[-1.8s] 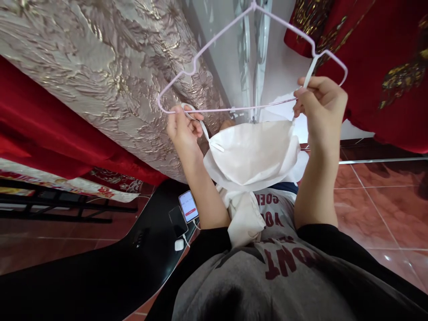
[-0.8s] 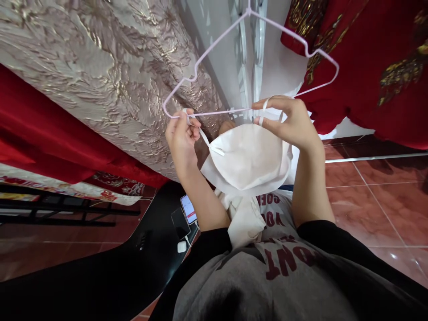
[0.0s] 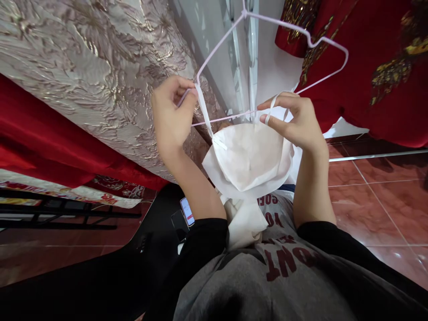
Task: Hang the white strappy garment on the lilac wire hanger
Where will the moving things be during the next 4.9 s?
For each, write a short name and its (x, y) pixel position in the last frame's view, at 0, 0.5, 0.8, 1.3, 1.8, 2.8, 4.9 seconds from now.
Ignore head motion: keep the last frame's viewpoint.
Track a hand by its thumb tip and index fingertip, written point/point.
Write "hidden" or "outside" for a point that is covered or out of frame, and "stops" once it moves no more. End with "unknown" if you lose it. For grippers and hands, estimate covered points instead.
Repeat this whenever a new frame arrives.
white strappy garment: (247, 169) (250, 171) (257, 167) (253, 167) (251, 167) (248, 171) (247, 169)
left hand: (198, 88)/(195, 93) (186, 108)/(188, 113) (178, 106)/(182, 114) (172, 110)/(177, 113) (172, 113)/(178, 113) (203, 123)/(203, 135) (179, 105)/(193, 119)
right hand: (256, 120)/(258, 116) (292, 92)/(298, 86) (347, 65)/(355, 57) (311, 64)/(326, 51) (273, 85)/(263, 62) (251, 117)/(248, 118) unknown

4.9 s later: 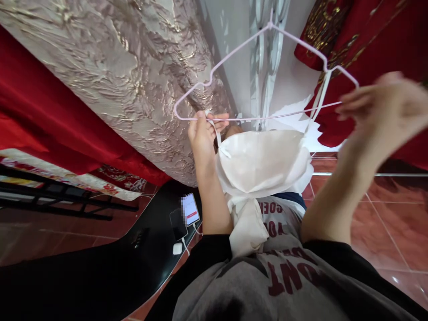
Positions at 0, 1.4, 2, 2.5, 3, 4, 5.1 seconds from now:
left hand: (201, 105)/(211, 120) (183, 121)/(175, 114) (190, 92)/(199, 105) (191, 105)/(209, 123) (187, 108)/(203, 124) (191, 104)/(209, 120) (153, 101)/(185, 91)

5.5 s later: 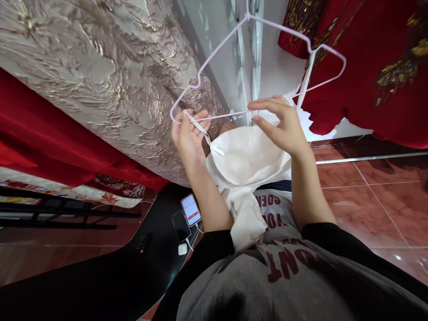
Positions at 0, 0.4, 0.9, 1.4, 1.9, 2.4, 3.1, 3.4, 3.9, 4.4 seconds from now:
white strappy garment: (249, 171) (251, 170) (250, 167) (251, 170) (247, 169) (253, 171) (257, 169) (255, 170) (252, 170) (251, 172)
left hand: (183, 110)/(191, 112) (175, 108)/(191, 111) (183, 105)/(195, 113) (186, 104)/(197, 114) (167, 112)/(165, 108) (173, 92)/(179, 94) (165, 108)/(186, 116) (170, 108)/(185, 118) (193, 109)/(205, 116) (216, 121)/(218, 120)
right hand: (253, 117)/(248, 109) (295, 96)/(299, 81) (364, 44)/(364, 22) (278, 101)/(266, 88) (268, 100)/(259, 102) (273, 104)/(260, 100) (332, 76)/(338, 68) (319, 65)/(316, 51) (256, 115)/(251, 114) (253, 116)/(249, 115)

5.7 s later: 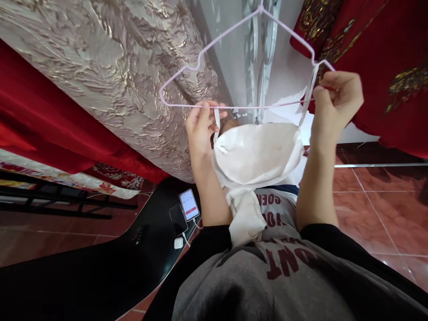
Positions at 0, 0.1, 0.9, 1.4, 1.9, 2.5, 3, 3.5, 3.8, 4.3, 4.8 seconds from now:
left hand: (208, 100)/(215, 106) (206, 100)/(213, 107) (209, 101)/(216, 108) (208, 104)/(213, 106) (198, 95)/(163, 74) (190, 94)/(186, 94) (195, 98)/(208, 102) (193, 98)/(202, 105) (191, 97)/(202, 103) (194, 97)/(203, 105) (213, 103)/(203, 102)
right hand: (310, 89)/(312, 83) (305, 94)/(310, 87) (344, 67)/(362, 20) (267, 115)/(261, 110) (282, 111)/(271, 111) (282, 109)/(272, 111) (291, 103)/(290, 88) (339, 79)/(346, 65) (324, 69)/(331, 56) (317, 89)/(325, 69) (284, 114)/(285, 91)

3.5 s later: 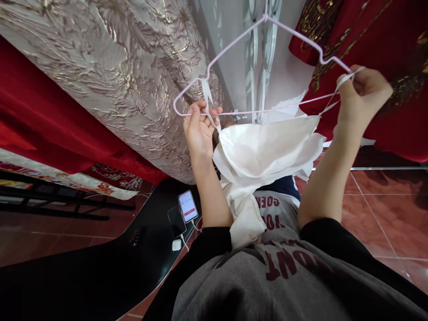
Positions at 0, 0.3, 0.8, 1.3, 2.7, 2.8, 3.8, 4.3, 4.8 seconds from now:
white strappy garment: (258, 168) (259, 170) (256, 170) (257, 170) (250, 170) (252, 171) (253, 170) stops
left hand: (195, 101)/(204, 107) (193, 100)/(203, 106) (196, 100)/(205, 108) (214, 106)/(205, 105) (201, 108)/(201, 109) (213, 108)/(217, 114) (207, 103)/(215, 113) stops
right hand: (337, 85)/(343, 72) (322, 76)/(329, 64) (316, 94)/(323, 75) (284, 118)/(284, 96) (261, 130)/(255, 122) (267, 123)/(262, 115) (322, 72)/(340, 25) (320, 92)/(361, 33) unknown

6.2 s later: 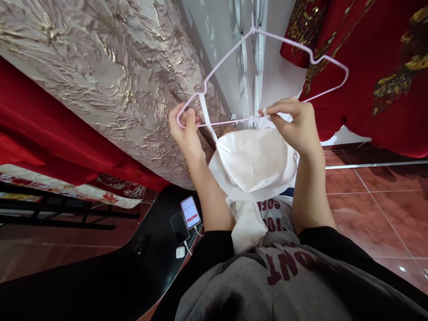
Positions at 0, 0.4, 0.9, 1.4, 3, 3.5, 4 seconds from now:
lilac wire hanger: (258, 80) (256, 80) (256, 80) (253, 82) stops
right hand: (271, 117)/(259, 117) (299, 100)/(303, 85) (315, 76)/(319, 68) (259, 119)/(253, 115) (297, 98)/(293, 91) (292, 98)/(292, 91) (336, 75)/(351, 27)

